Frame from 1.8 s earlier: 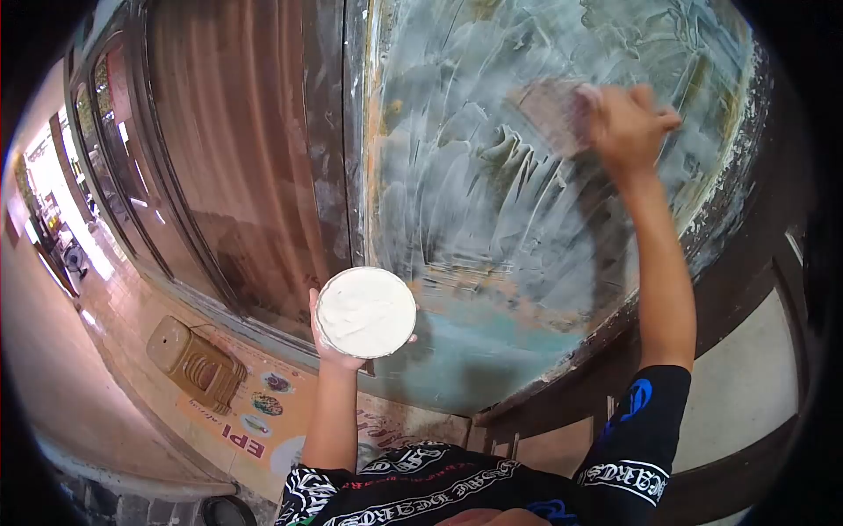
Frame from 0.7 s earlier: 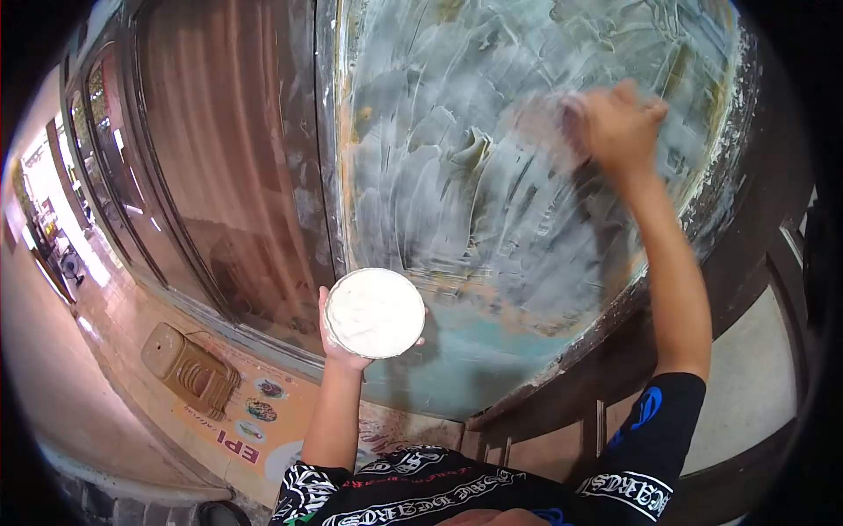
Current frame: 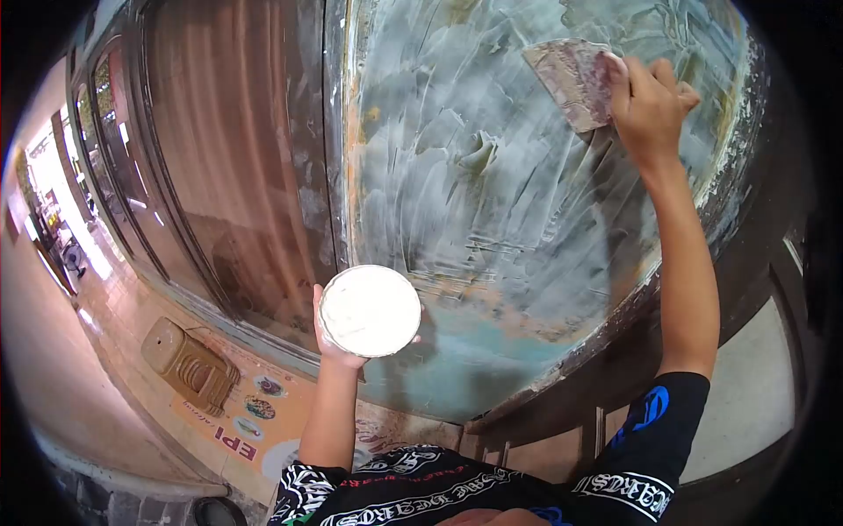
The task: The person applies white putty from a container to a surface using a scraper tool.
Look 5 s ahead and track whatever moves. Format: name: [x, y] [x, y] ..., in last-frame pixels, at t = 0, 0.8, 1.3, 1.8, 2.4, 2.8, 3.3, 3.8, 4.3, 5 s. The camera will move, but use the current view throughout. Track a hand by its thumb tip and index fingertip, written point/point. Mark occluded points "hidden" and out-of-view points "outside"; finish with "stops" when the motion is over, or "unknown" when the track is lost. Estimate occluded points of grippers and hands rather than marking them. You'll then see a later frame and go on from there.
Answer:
round tub of white putty: [370, 312] [353, 310] [346, 307] [349, 305] [350, 305] [350, 302] [353, 304] [357, 305] [360, 306] [366, 303]
flat red putty scraper: [576, 80] [461, 241] [496, 182] [558, 110] [520, 133] [473, 171] [446, 260] [485, 273] [566, 169] [568, 188]
left hand: [318, 286]/[373, 270] [302, 289]/[351, 271] [293, 286]/[342, 267] [297, 284]/[344, 266] [298, 284]/[347, 264] [297, 280]/[347, 262] [299, 284]/[348, 264] [305, 284]/[355, 264] [307, 287]/[356, 266] [310, 282]/[368, 262]
right hand: [600, 77]/[606, 85] [486, 228]/[497, 228] [519, 164]/[531, 162] [598, 99]/[592, 94] [540, 128]/[549, 132] [492, 150]/[512, 157] [466, 254]/[480, 254] [503, 267]/[519, 272] [608, 154]/[605, 154] [604, 162]/[606, 161]

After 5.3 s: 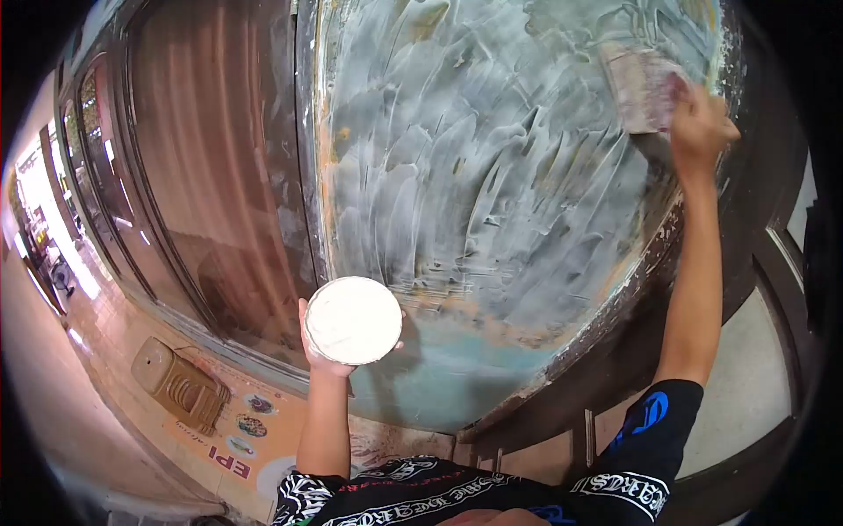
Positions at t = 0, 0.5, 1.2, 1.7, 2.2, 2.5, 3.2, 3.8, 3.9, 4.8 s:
round tub of white putty: [353, 321] [363, 359] [341, 391] [317, 395] [324, 391] [309, 387] [319, 386] [313, 384] [311, 382] hidden
flat red putty scraper: [645, 89] [399, 317] [343, 323] [352, 318] [356, 324] [363, 309] [349, 356] [358, 355] [358, 351] [313, 362]
left hand: [300, 301]/[353, 280] [309, 327]/[362, 310] [290, 358]/[335, 347] [268, 368]/[308, 354] [276, 363]/[315, 351] [265, 361]/[304, 348] [276, 358]/[311, 346] [268, 362]/[307, 349] [266, 360]/[303, 346] unknown
right hand: [681, 87]/[679, 79] [420, 280]/[411, 294] [358, 302]/[353, 310] [365, 303]/[356, 307] [371, 313]/[365, 318] [378, 320]/[376, 319] [383, 365]/[365, 355] [389, 364]/[377, 355] [389, 362]/[377, 353] [346, 387]/[325, 375]

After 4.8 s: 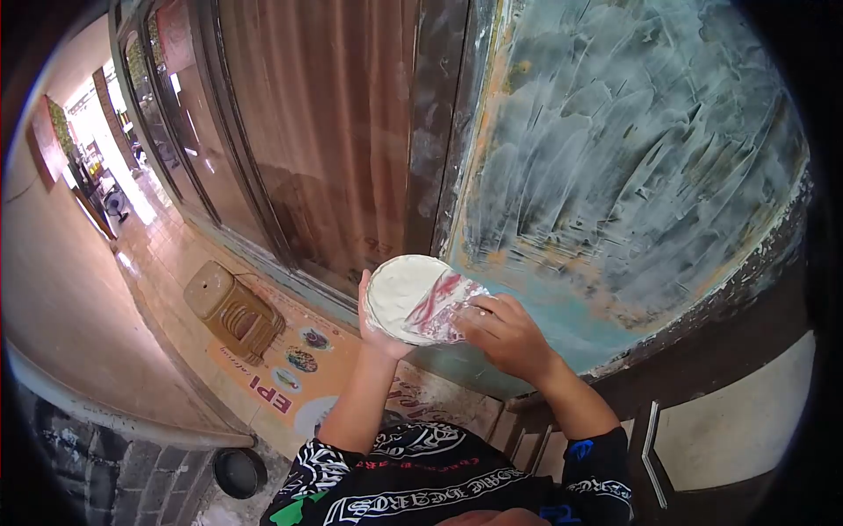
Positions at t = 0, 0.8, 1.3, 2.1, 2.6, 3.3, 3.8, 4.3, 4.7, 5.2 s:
round tub of white putty: hidden [415, 302] [427, 301] [448, 300] [455, 295] [448, 291] [440, 286] [433, 287] [428, 289] [418, 295]
flat red putty scraper: [445, 305] [444, 309] [454, 304] [507, 236] [528, 206] [541, 60] [557, 31] [532, 93] [516, 106] [506, 159]
right hand: [476, 337]/[459, 321] [478, 339]/[459, 323] [489, 335]/[472, 321] [544, 216]/[531, 208] [555, 198]/[567, 189] [563, 35]/[564, 23] [582, 16]/[574, 2] [561, 74]/[556, 56] [546, 89]/[536, 72] [541, 139]/[529, 128]

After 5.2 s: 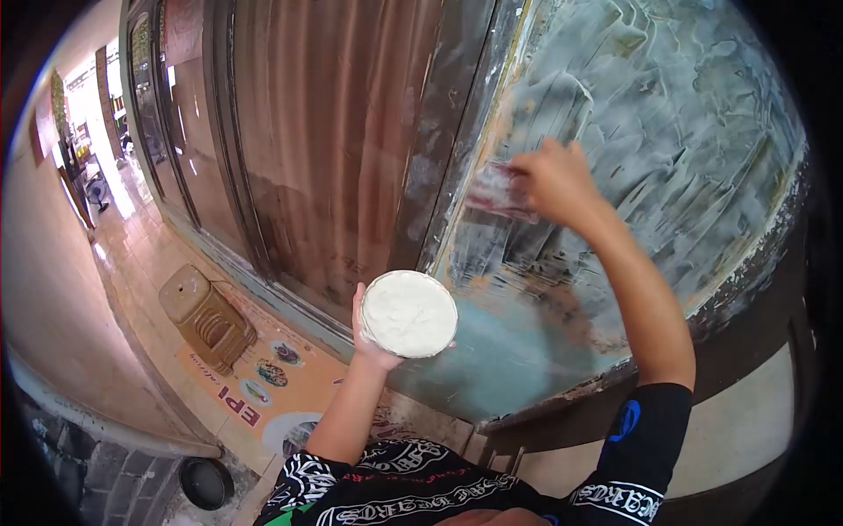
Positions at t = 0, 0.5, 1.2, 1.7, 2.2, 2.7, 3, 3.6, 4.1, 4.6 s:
round tub of white putty: [408, 314] [402, 320] [400, 322] [406, 322] [415, 322] [408, 323] [395, 323] [397, 323] [376, 323] [375, 323]
flat red putty scraper: [502, 191] [482, 222] [493, 266] [618, 129] [633, 147] [521, 230] [568, 170] [580, 92] [458, 255] [480, 252]
left hand: [360, 284]/[414, 272] [352, 292]/[405, 279] [348, 293]/[409, 282] [354, 294]/[416, 283] [365, 292]/[425, 283] [357, 294]/[415, 283] [343, 297]/[398, 283] [344, 297]/[399, 282] [322, 301]/[382, 280] [321, 303]/[378, 280]
right hand: [536, 174]/[526, 164] [517, 232]/[513, 221] [527, 266]/[521, 261] [647, 137]/[652, 127] [657, 155]/[662, 148] [545, 238]/[549, 233] [591, 185]/[596, 183] [599, 99]/[605, 95] [476, 254]/[477, 250] [504, 260]/[507, 258]

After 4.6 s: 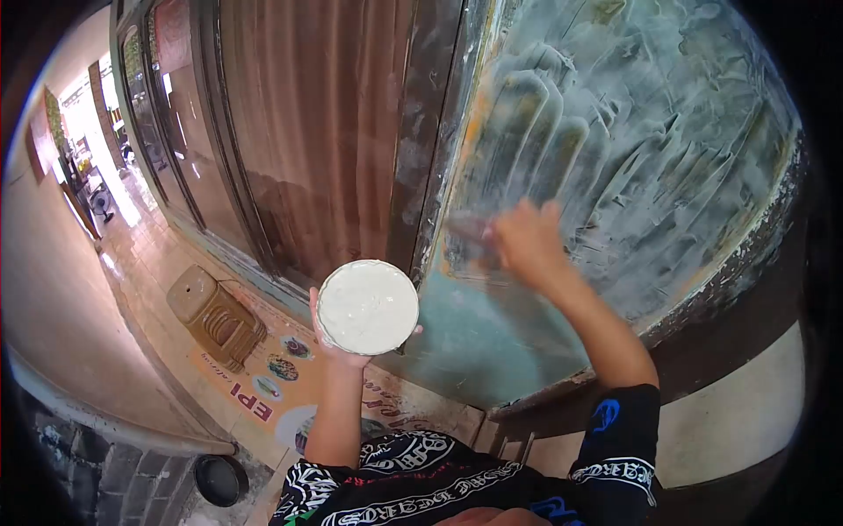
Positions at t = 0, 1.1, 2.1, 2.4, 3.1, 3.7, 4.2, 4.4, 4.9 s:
round tub of white putty: [367, 308] [417, 303] [410, 295] [410, 296] [409, 306] [428, 327] [422, 331] [433, 331] [433, 337]
flat red putty scraper: [470, 231] [518, 255] [584, 177] [507, 298] [545, 244] [572, 193] [521, 255] [561, 163] [510, 241]
left hand: [313, 289]/[369, 265] [362, 281]/[422, 260] [351, 280]/[410, 251] [353, 278]/[408, 251] [350, 293]/[407, 259] [363, 319]/[420, 281] [362, 325]/[414, 286] [371, 324]/[428, 284] [369, 333]/[427, 291]
right hand: [494, 238]/[498, 236] [541, 259]/[541, 256] [611, 191]/[612, 186] [521, 303]/[521, 301] [571, 245]/[570, 240] [595, 189]/[599, 185] [540, 252]/[541, 246] [583, 155]/[588, 153] [528, 230]/[526, 223]

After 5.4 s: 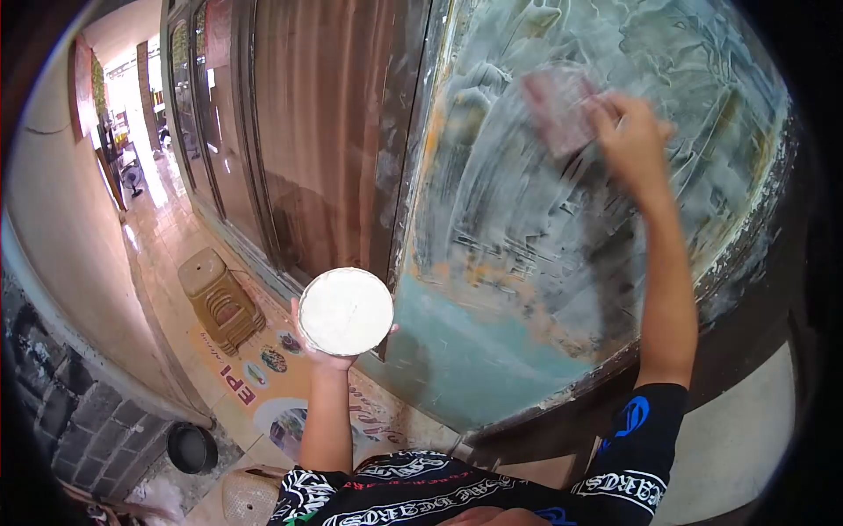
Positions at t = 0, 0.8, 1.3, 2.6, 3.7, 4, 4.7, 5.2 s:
round tub of white putty: [346, 312] [342, 292] [332, 265] [318, 259] [350, 255] [359, 254] [352, 259] [381, 282]
flat red putty scraper: [561, 109] [495, 167] [592, 20] [595, 47] [543, 215] [719, 147] [706, 147] [414, 275]
left hand: [293, 301]/[344, 273] [287, 280]/[335, 254] [282, 251]/[325, 230] [271, 244]/[315, 222] unknown
right hand: [591, 105]/[595, 104] [524, 154]/[532, 155] [608, 24]/[613, 32] [616, 44]/[626, 49] [568, 218]/[575, 213] [735, 168]/[740, 180] [732, 171]/[729, 178] [440, 256]/[435, 255]

